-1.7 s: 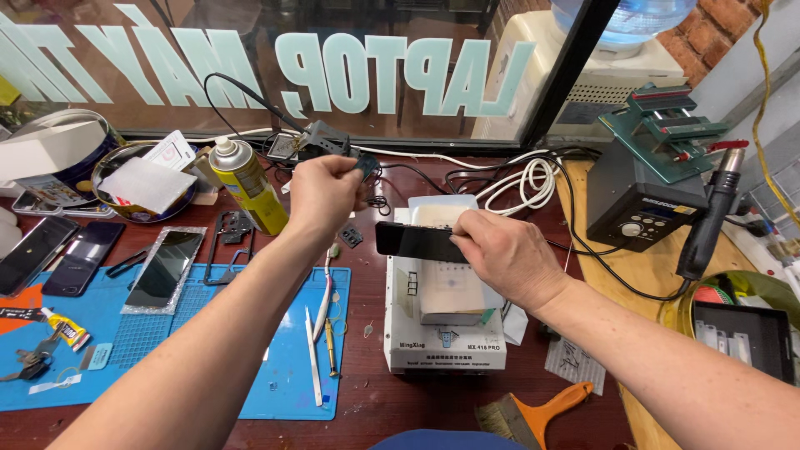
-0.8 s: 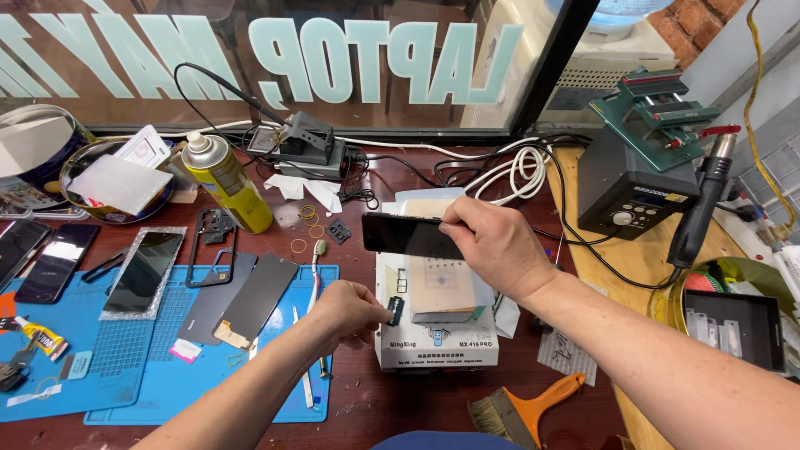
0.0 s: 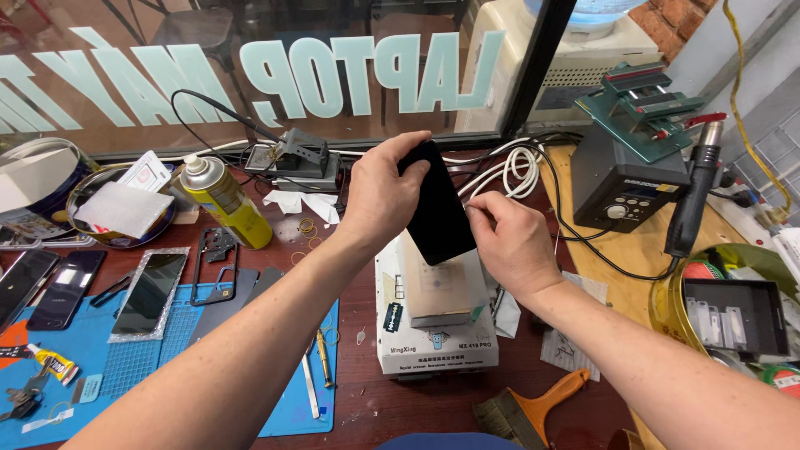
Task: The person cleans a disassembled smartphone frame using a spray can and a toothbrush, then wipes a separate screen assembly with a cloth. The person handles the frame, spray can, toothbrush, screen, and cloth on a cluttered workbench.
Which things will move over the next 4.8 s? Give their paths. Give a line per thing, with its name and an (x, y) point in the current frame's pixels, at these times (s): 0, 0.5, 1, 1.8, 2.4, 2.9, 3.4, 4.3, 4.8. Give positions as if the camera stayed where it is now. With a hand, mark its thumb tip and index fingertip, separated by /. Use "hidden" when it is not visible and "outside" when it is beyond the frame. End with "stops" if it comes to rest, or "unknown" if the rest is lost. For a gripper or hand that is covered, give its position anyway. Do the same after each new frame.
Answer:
black smartphone with open back: (432, 204) (448, 202) stops
left hand: (426, 163)/(426, 131) (455, 161)/(467, 137) stops
right hand: (473, 209)/(473, 207) (481, 214)/(481, 217) (480, 214)/(480, 215) (481, 222)/(482, 226) (479, 217)/(479, 221) (480, 212)/(479, 219) (479, 206)/(478, 215) (480, 194)/(478, 205) (480, 193)/(478, 200)

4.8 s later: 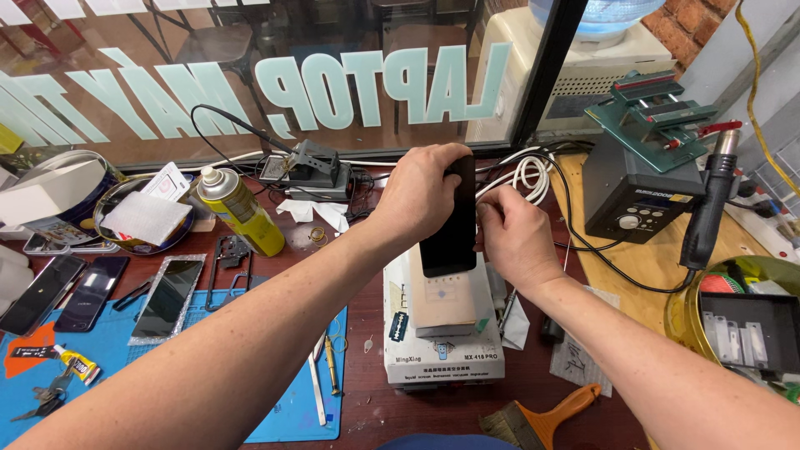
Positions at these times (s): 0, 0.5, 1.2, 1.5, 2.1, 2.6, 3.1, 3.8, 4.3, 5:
right hand: (479, 206)/(477, 213) (481, 212)/(479, 209) (479, 235)/(480, 234) (482, 213)/(483, 218) (483, 207)/(481, 212) (485, 205)/(484, 211) (486, 204)/(484, 212) (486, 200)/(484, 207) (485, 197)/(483, 204) (486, 193)/(484, 198)

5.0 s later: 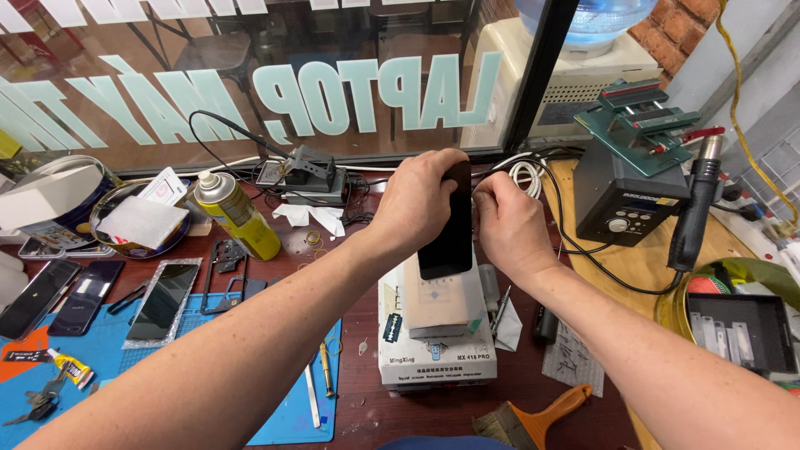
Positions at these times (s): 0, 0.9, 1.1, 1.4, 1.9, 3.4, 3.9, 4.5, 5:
black smartphone with open back: (445, 220) (416, 215) (422, 249) (431, 270) stops
double-edge razor blade: (391, 328) (391, 328) (391, 328) (391, 328) (391, 328) (391, 328) (391, 328) (399, 325) (370, 306)
small clear plastic pick: hidden (534, 227) (505, 233) (489, 227) (432, 223) (425, 244) (433, 247) hidden hidden
left hand: (451, 185)/(463, 162) (389, 173)/(394, 158) (377, 219)/(382, 204) (386, 247)/(394, 230) (368, 238)/(353, 230) (350, 334)/(352, 332) (353, 317)/(353, 327) (400, 327)/(381, 329) (375, 311)/(370, 312)
right hand: (480, 194)/(479, 199) (512, 225)/(509, 218) (510, 230)/(506, 234) (497, 227)/(492, 219) (440, 216)/(432, 217) (430, 248)/(429, 250) (439, 250)/(436, 252) (439, 297)/(438, 248) (438, 290)/(444, 253)

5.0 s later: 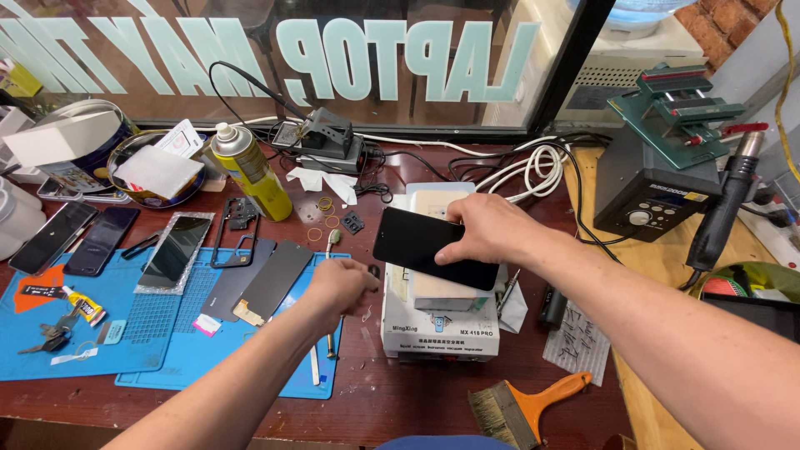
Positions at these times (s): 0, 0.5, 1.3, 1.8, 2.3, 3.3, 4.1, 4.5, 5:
black smartphone with open back: (436, 249) (484, 182) (442, 226) (434, 235) stops
double-edge razor blade: (374, 274) (414, 237) (350, 239) (354, 253) (357, 244) (479, 214) (461, 210) (464, 212) (486, 202)
left hand: (378, 280)/(373, 280) (411, 238)/(412, 242) (336, 242)/(339, 244) (341, 258)/(345, 260) (344, 253)/(341, 253) (425, 259)/(403, 213) (430, 260)/(403, 212) (422, 257)/(401, 214) (450, 250)/(410, 208)
right hand: (443, 263)/(453, 228) (505, 165)/(462, 182) (394, 244)/(434, 209) (474, 322)/(444, 319) (480, 297)/(498, 314) (474, 224)/(480, 200) (455, 213)/(460, 204) (453, 211)/(460, 206) (476, 206)/(477, 208)

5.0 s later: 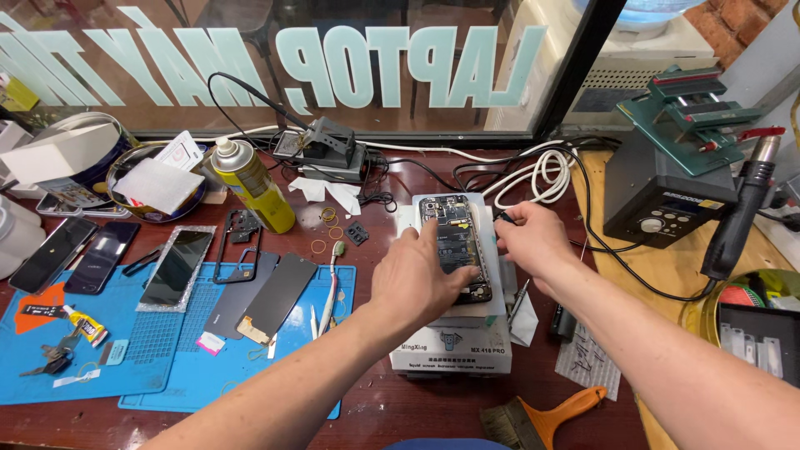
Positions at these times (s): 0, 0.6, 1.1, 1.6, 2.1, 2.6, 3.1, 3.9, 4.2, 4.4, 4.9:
double-edge razor blade: (505, 217) (499, 225) (504, 222) (496, 213) (390, 235) (354, 262) (393, 331) (417, 326) (416, 324) (416, 316) (414, 316)
left hand: (474, 274)/(430, 228) (503, 257)/(434, 193) (501, 263)/(433, 195) (453, 228)/(426, 216) (381, 228)/(379, 237) (345, 254)/(343, 265) (391, 322)/(381, 322) (414, 317)/(404, 319) (413, 316)/(402, 317) (412, 306)/(400, 310) (409, 306)/(400, 314)
right hand: (496, 223)/(497, 224) (491, 231)/(493, 227) (492, 228)/(494, 226) (486, 220)/(487, 217) (408, 245)/(440, 192) (393, 267)/(443, 218) (398, 266)/(438, 232) (402, 268)/(445, 230) stops

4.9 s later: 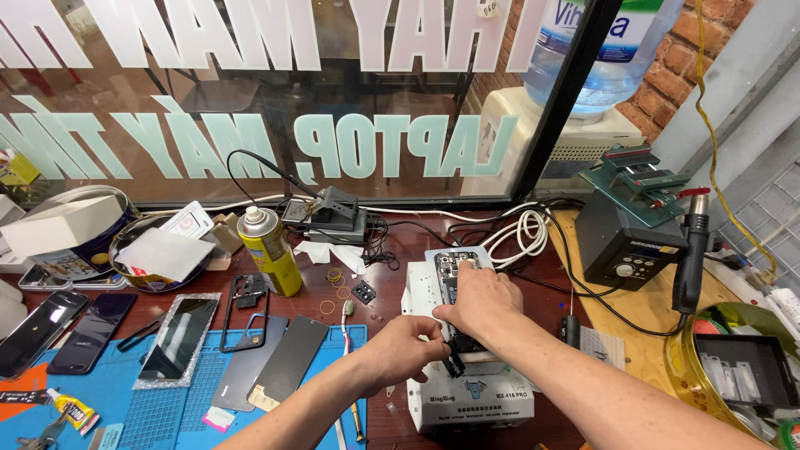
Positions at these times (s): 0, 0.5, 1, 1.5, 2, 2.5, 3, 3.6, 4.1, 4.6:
double-edge razor blade: (452, 361) (452, 350) (422, 320) hidden hidden hidden (386, 317) (371, 327) (417, 351) (465, 407)
left hand: (447, 351)/(438, 360) (446, 341)/(435, 349) (415, 312)/(413, 313) (440, 325)/(439, 333) (441, 327)/(437, 330) (444, 328)/(439, 332) (384, 319)/(383, 304) (368, 324)/(365, 321) (415, 348)/(418, 319) (464, 397)/(444, 340)
right hand: (437, 317)/(469, 280) (441, 313)/(471, 273) (438, 313)/(467, 275) (436, 311)/(472, 276) (444, 303)/(475, 268) (447, 305)/(476, 272) (441, 314)/(473, 276) (438, 318)/(469, 280) (446, 317)/(480, 282) (541, 427)/(528, 421)

